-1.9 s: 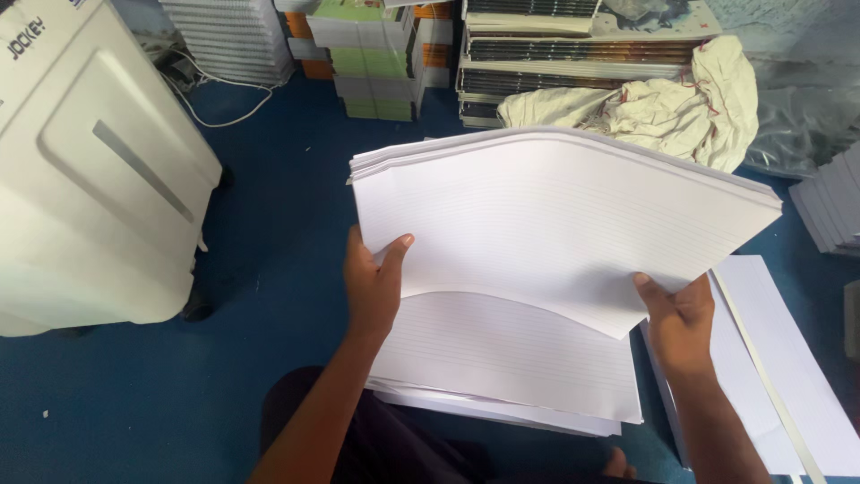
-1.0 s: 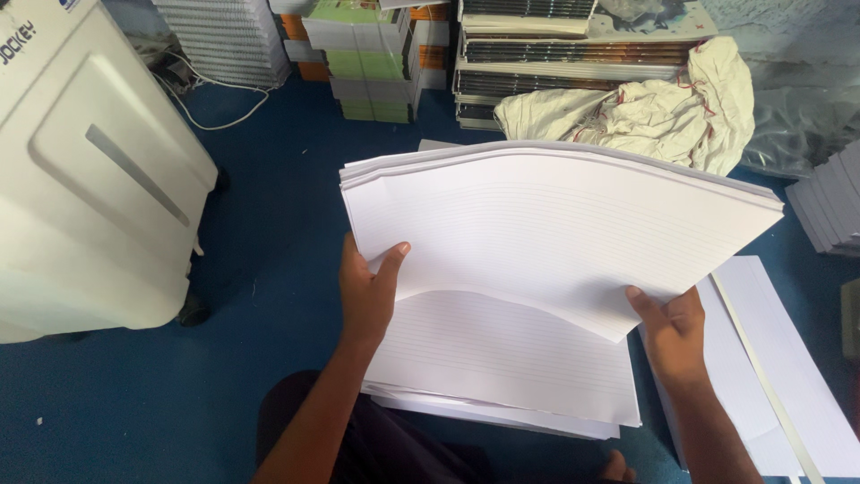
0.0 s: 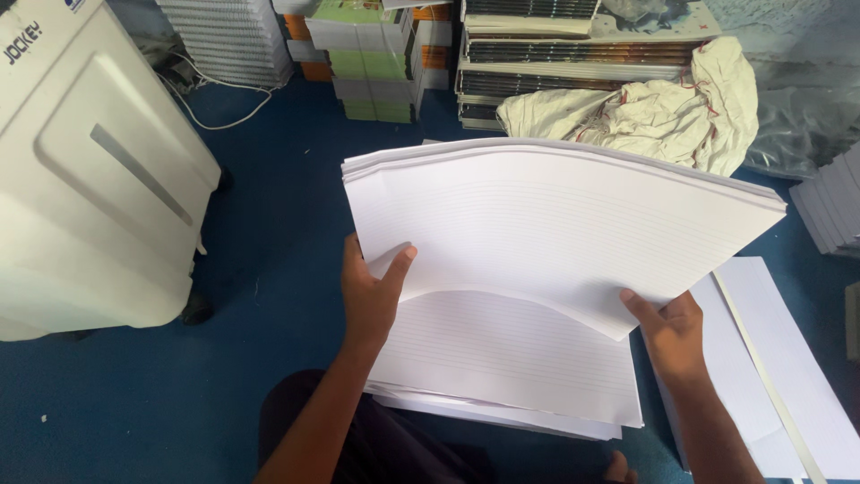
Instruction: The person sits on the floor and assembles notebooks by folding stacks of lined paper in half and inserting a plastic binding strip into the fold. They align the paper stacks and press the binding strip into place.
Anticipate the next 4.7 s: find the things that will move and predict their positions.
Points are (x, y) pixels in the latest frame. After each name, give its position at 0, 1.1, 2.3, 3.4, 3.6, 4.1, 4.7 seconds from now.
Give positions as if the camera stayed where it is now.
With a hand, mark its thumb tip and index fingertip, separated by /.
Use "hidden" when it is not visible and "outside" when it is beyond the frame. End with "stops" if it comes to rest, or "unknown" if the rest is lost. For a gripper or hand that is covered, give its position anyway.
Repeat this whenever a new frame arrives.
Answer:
stack of lined paper sheets: (535, 227) (508, 279) (495, 280) (488, 279) stops
left hand: (413, 251)/(386, 231) (413, 253)/(401, 247) (532, 321)/(528, 299) (576, 361)/(579, 357) (582, 363)/(607, 340) (586, 362)/(578, 355) (588, 358)/(611, 352)
right hand: (628, 296)/(639, 282) (607, 286)/(610, 285) (592, 297)/(598, 298) (607, 278)/(602, 303) (608, 277)/(602, 295) (613, 277)/(602, 298) (623, 277)/(602, 292)

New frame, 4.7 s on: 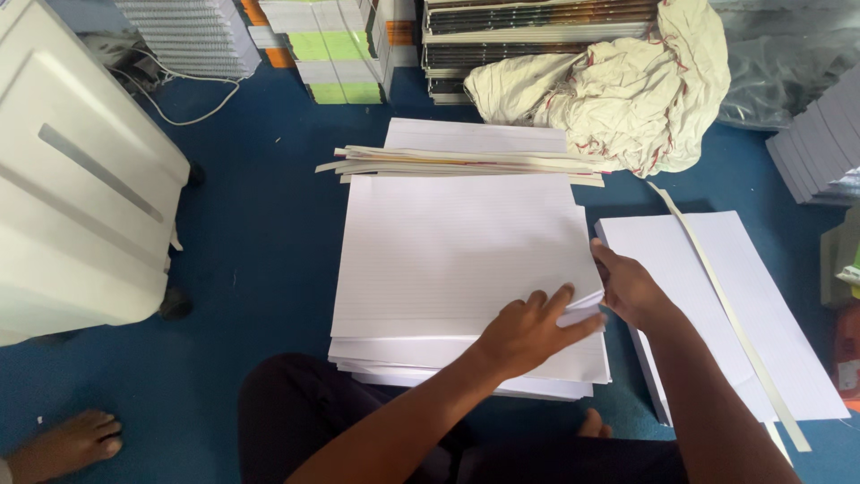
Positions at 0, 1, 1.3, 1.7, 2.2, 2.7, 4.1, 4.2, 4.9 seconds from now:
left hand: (565, 323)/(587, 315) (563, 320)/(575, 293) (561, 323)/(572, 296) (558, 331)/(571, 308) (562, 348)/(560, 320) (557, 344)/(554, 324) (555, 332)/(542, 323) (555, 333)/(546, 320) (561, 330)/(549, 319)
right hand: (600, 242)/(582, 259) (604, 273)/(590, 284) (603, 270)/(589, 282) (601, 271)/(584, 282) (605, 274)/(589, 285) (604, 289)/(596, 287) (597, 336)/(601, 314) (597, 334)/(599, 314) (598, 326)/(604, 315)

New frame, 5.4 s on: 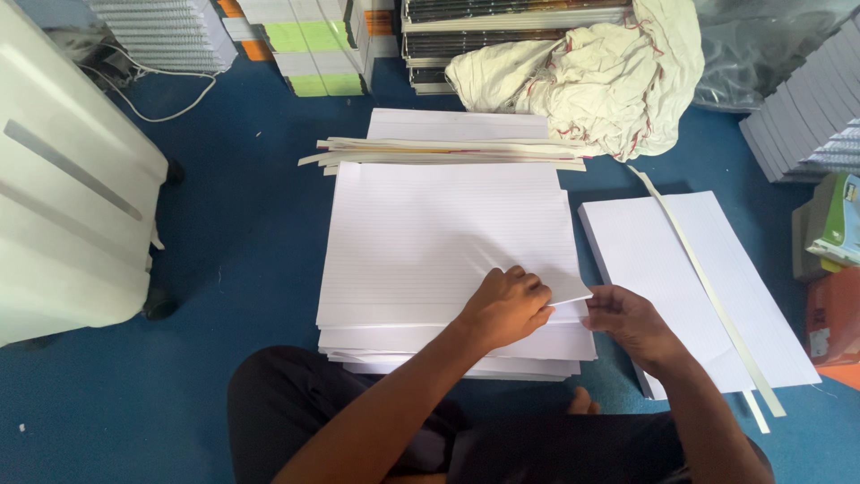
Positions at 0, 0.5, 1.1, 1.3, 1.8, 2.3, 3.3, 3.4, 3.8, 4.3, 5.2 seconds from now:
left hand: (552, 309)/(537, 302) (550, 316)/(539, 300) (541, 310)/(539, 298) (540, 313)/(535, 307) (541, 314)/(537, 306) (546, 319)/(539, 314) (553, 329)/(545, 308) (553, 329)/(545, 306) (553, 329)/(546, 304) (557, 330)/(550, 305) (505, 342)/(502, 329)
right hand: (582, 316)/(584, 300) (585, 301)/(584, 298) (583, 306)/(584, 295) (579, 310)/(580, 297) (580, 305)/(581, 295) (581, 309)/(581, 296) (588, 294)/(578, 298) (585, 297)/(580, 299) (582, 303)/(583, 303) (576, 302)/(585, 305) (562, 300)/(591, 317)

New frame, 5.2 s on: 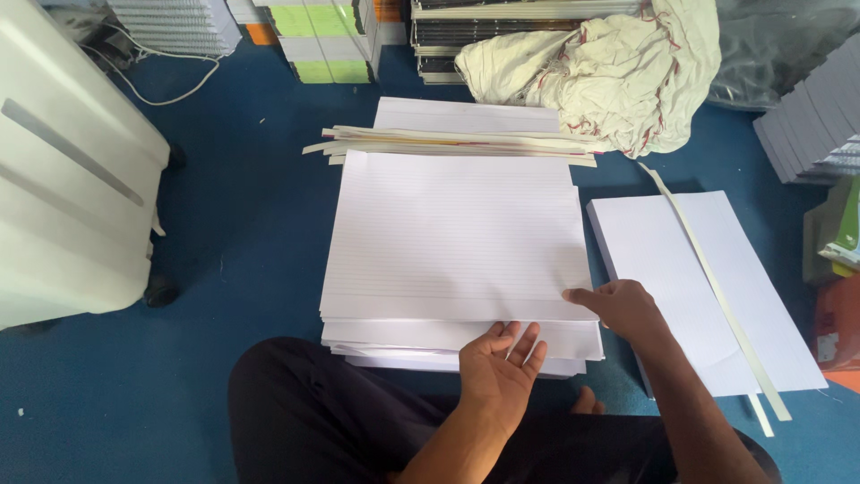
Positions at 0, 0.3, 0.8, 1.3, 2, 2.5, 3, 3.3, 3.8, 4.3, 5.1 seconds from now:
left hand: (509, 338)/(506, 325) (513, 334)/(508, 323) (495, 323)/(501, 321) (494, 308)/(499, 317) (464, 299)/(469, 306) (328, 288)/(354, 298) (366, 306)/(369, 300) (365, 312)/(370, 303) (354, 307)/(361, 306) (352, 313)/(323, 291) (330, 290)/(333, 291)
right hand: (566, 298)/(595, 315) (566, 299)/(596, 312) (566, 303)/(594, 320) (568, 296)/(596, 309) (576, 270)/(578, 282) (576, 274)/(581, 285) (577, 274)/(582, 286) stops

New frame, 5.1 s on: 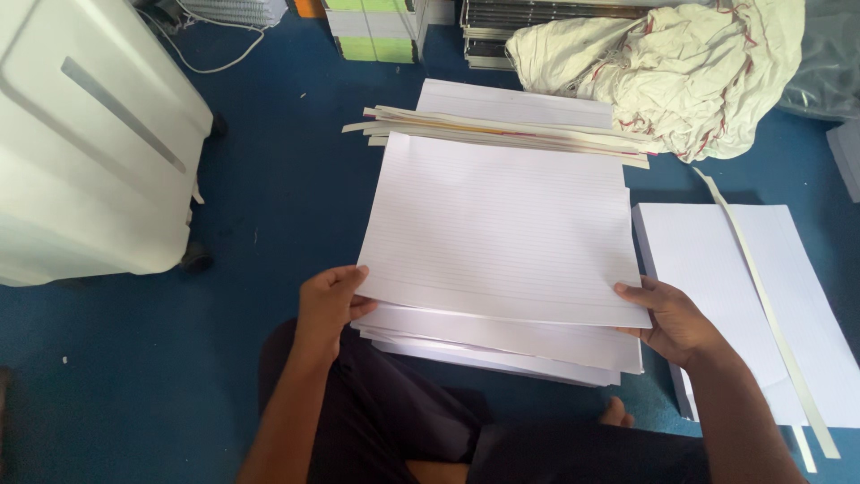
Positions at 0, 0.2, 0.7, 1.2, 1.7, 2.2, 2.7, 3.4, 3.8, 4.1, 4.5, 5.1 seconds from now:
left hand: (359, 272)/(361, 273) (363, 277)/(359, 270) (365, 281)/(357, 271) (384, 313)/(383, 289) (387, 315)/(392, 297) (349, 295)/(356, 279) (354, 304)/(357, 277) (358, 303)/(359, 280) (356, 295)/(357, 280) (352, 285)/(357, 276) (362, 285)/(351, 275) (361, 287)/(350, 275)

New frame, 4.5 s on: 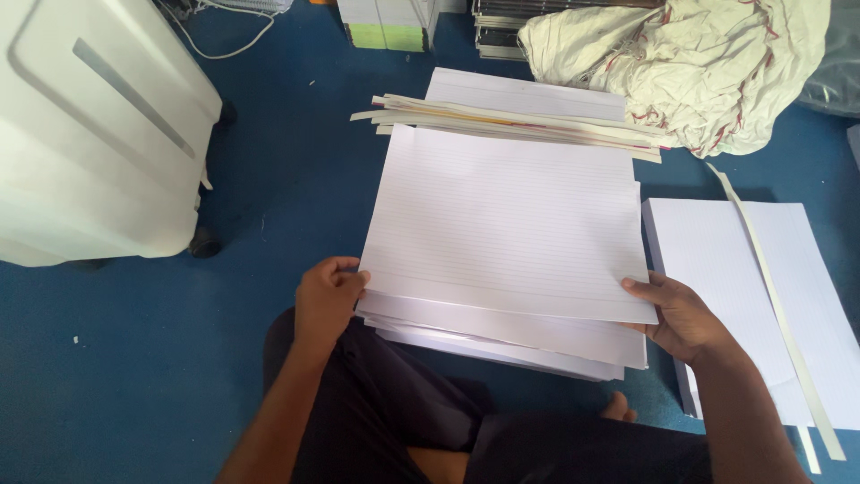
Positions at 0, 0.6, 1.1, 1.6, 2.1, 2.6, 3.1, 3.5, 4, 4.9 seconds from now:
left hand: (367, 274)/(356, 264) (366, 276)/(355, 264) (365, 277)/(354, 264) (382, 293)/(386, 275) (393, 297)/(400, 284) (391, 291)/(392, 283) (382, 270)/(375, 262) (507, 318)/(540, 345) (394, 285)/(411, 281) (367, 275)/(379, 270)
right hand: (623, 274)/(633, 289) (623, 275)/(630, 287) (623, 275)/(629, 286) (622, 275)/(628, 285) (623, 276)/(630, 287) (623, 275)/(629, 286) (622, 277)/(627, 283) (635, 267)/(630, 271) (637, 270)/(636, 280) (637, 285)/(659, 299)

